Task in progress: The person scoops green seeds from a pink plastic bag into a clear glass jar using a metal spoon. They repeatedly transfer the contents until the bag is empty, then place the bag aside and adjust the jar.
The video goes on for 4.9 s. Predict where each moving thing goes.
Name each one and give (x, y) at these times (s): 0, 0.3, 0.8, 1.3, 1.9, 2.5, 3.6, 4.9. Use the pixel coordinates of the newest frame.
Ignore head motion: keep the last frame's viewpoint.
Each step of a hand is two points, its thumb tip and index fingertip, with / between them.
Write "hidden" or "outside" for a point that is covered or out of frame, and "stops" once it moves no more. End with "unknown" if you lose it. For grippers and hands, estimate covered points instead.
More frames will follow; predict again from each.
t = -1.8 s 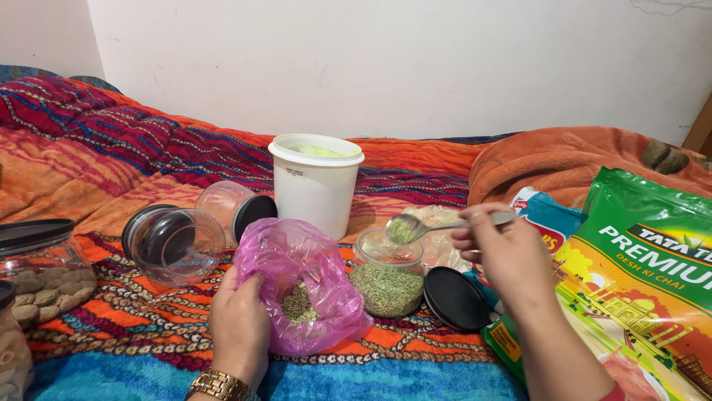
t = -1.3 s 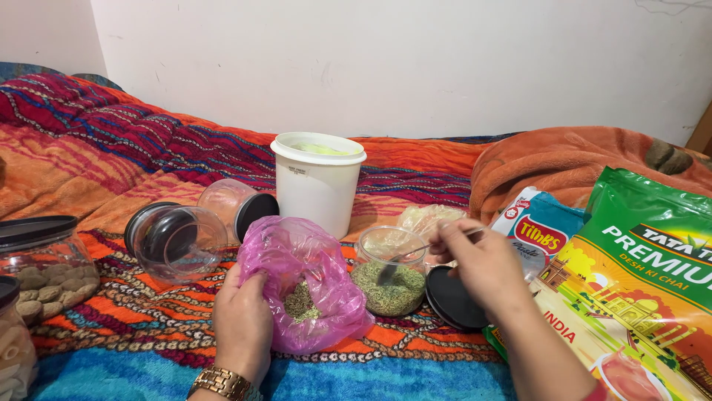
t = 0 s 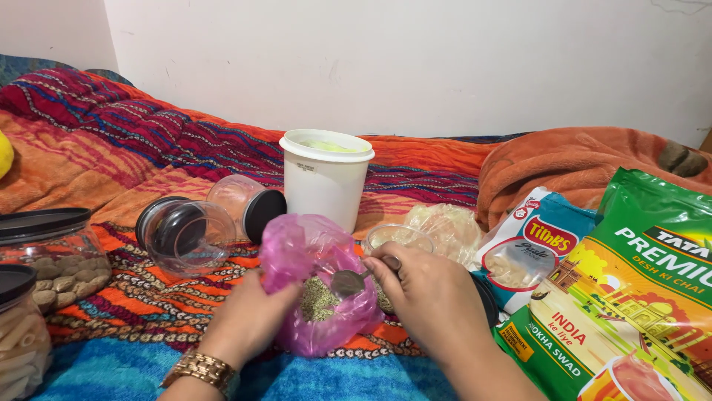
pink plastic bag: (316, 285) (326, 287) (311, 279) (310, 277) (310, 278) (310, 277) (326, 286) (301, 284)
metal spoon: (366, 274) (368, 279) (372, 274) (409, 243) (433, 241) (437, 227) (361, 286) (419, 239)
left hand: (300, 284)/(284, 289) (298, 311)/(295, 316) (281, 284)/(290, 284) (279, 279)/(286, 274) (279, 277)/(285, 275) (283, 278)/(288, 272) (301, 298)/(288, 246) (270, 279)/(264, 265)
right hand: (369, 264)/(376, 267) (377, 260)/(386, 271) (394, 259)/(387, 271) (443, 230)/(433, 237) (444, 229)/(439, 237) (447, 215)/(445, 221) (378, 267)/(362, 282) (455, 226)/(443, 231)

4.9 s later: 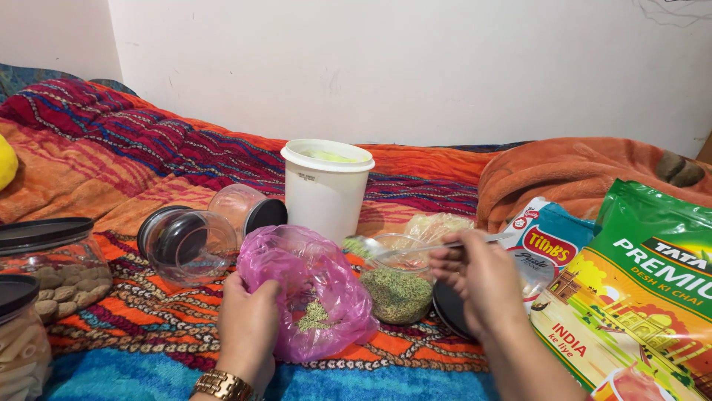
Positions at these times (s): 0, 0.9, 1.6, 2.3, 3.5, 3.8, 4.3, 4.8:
pink plastic bag: (305, 293) (305, 293) (307, 293) (309, 275) stops
metal spoon: (423, 248) (419, 252) (451, 239) (359, 276) (370, 295) (367, 284) (358, 289) (370, 284)
left hand: (274, 289)/(269, 274) (275, 288)/(270, 273) (285, 287)/(260, 277) (278, 283)/(278, 246) (273, 287)/(270, 271) (276, 275)/(290, 286) (273, 275)/(292, 275) (276, 276)/(298, 272)
right hand: (458, 235)/(446, 240) (438, 234)/(426, 247) (464, 210)/(458, 233) (375, 268)/(364, 271) (387, 282)/(378, 290) (394, 271)/(384, 280) (378, 273)/(370, 283) (398, 268)/(389, 273)

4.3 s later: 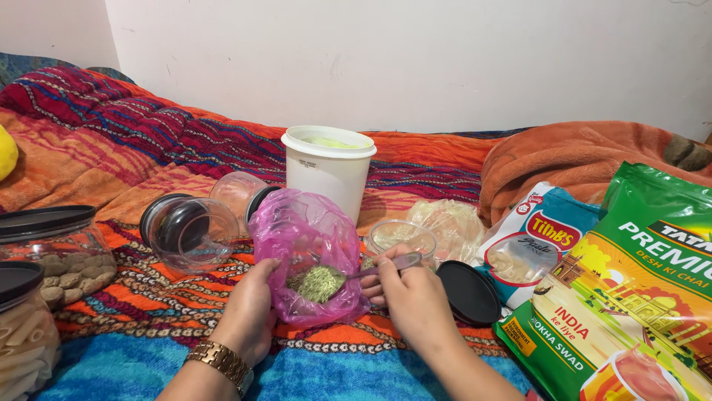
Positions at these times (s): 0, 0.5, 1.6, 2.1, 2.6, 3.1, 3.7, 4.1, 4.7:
metal spoon: (360, 274) (372, 269) (438, 239) (431, 231) (348, 267) (365, 274) (431, 231) (436, 231) (428, 231)
right hand: (381, 257)/(373, 268) (400, 253)/(392, 258) (449, 220)/(448, 237) (442, 221)/(441, 232) (360, 265)/(355, 263) (394, 253)/(385, 268) (465, 221)/(453, 225) (452, 220)/(441, 229) (442, 222)/(433, 235)

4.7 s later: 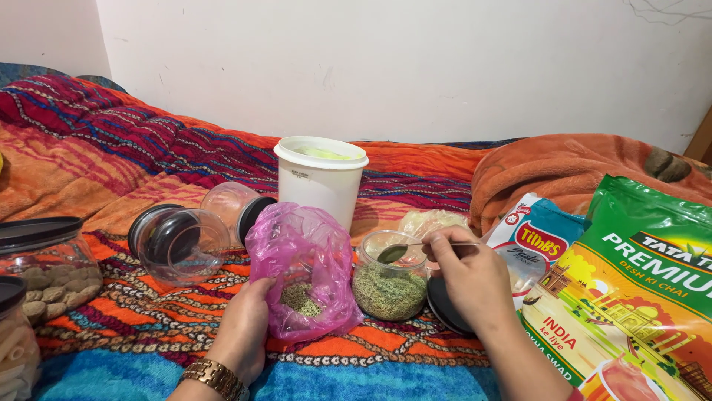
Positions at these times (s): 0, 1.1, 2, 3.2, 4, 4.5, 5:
metal spoon: (421, 244) (346, 270) (338, 297) (434, 240) (429, 255) (433, 246) (399, 238)
right hand: (434, 235)/(425, 248) (357, 274)/(345, 271) (366, 274)/(352, 290) (445, 232)/(439, 240) (439, 235)/(435, 254) (450, 225)/(443, 234) (436, 225)/(414, 235)

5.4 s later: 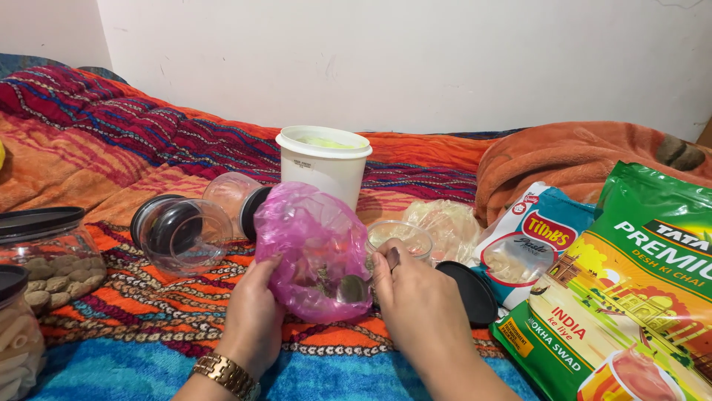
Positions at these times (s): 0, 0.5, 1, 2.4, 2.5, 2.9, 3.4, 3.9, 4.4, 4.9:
pink plastic bag: (313, 253) (322, 259) (297, 256) (298, 256) (296, 256) (296, 257) (289, 262) (293, 261) stops
metal spoon: (368, 278) (370, 283) (375, 270) (442, 231) (440, 235) (424, 238) (418, 259) (345, 280) (343, 295) (429, 260)
left hand: (274, 259)/(295, 254) (299, 265)/(307, 239) (262, 259)/(275, 254) (266, 258)/(280, 251) (266, 258)/(278, 250) (265, 258)/(280, 251) (259, 276)/(251, 259) (297, 284)/(276, 265) (286, 280)/(275, 267) (280, 286)/(282, 268)
right hand: (374, 260)/(385, 268) (390, 264)/(381, 274) (406, 260)/(390, 264) (460, 216)/(456, 224) (456, 215)/(450, 230) (445, 222)/(441, 234) (428, 226)/(422, 222) (354, 283)/(343, 275) (344, 335)/(359, 307) (437, 260)/(430, 256)

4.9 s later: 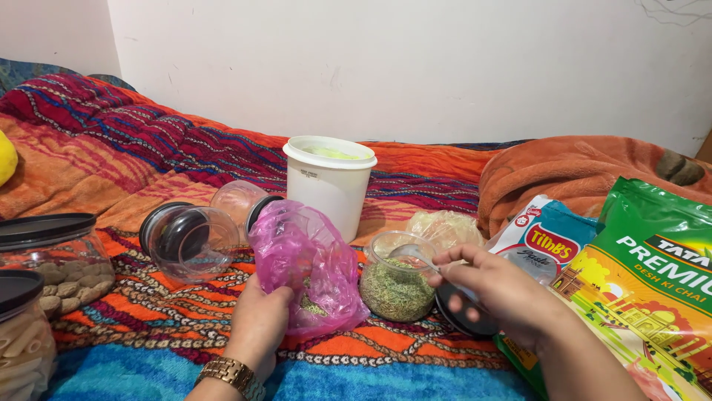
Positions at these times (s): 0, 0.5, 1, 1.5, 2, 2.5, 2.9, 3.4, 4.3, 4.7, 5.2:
pink plastic bag: (306, 268) (306, 269) (305, 267) (305, 268) (312, 270) (309, 278) (332, 279) (324, 281) (332, 283) stops
metal spoon: (436, 271) (437, 273) (437, 273) (437, 273) (437, 273) (437, 273) (437, 273) (437, 273) (439, 273) (443, 252) (457, 257)
left hand: (288, 294)/(290, 276) (289, 291)/(290, 277) (291, 291)/(291, 277) (300, 294)/(295, 280) (303, 310)/(294, 299) (267, 287)/(268, 287) (306, 298)/(306, 291) (312, 300)/(297, 283) (310, 290)/(316, 283) (299, 312)/(300, 296) (295, 311)/(290, 302)
right hand: (444, 270)/(436, 267) (375, 300)/(373, 303) (392, 353)/(403, 345) (401, 261)/(396, 248) (353, 325)/(357, 316) (324, 365)/(338, 357) (341, 355)/(341, 340) (351, 322)/(334, 311) (457, 302)/(434, 257) (453, 257)/(441, 249) (492, 217)/(481, 238)

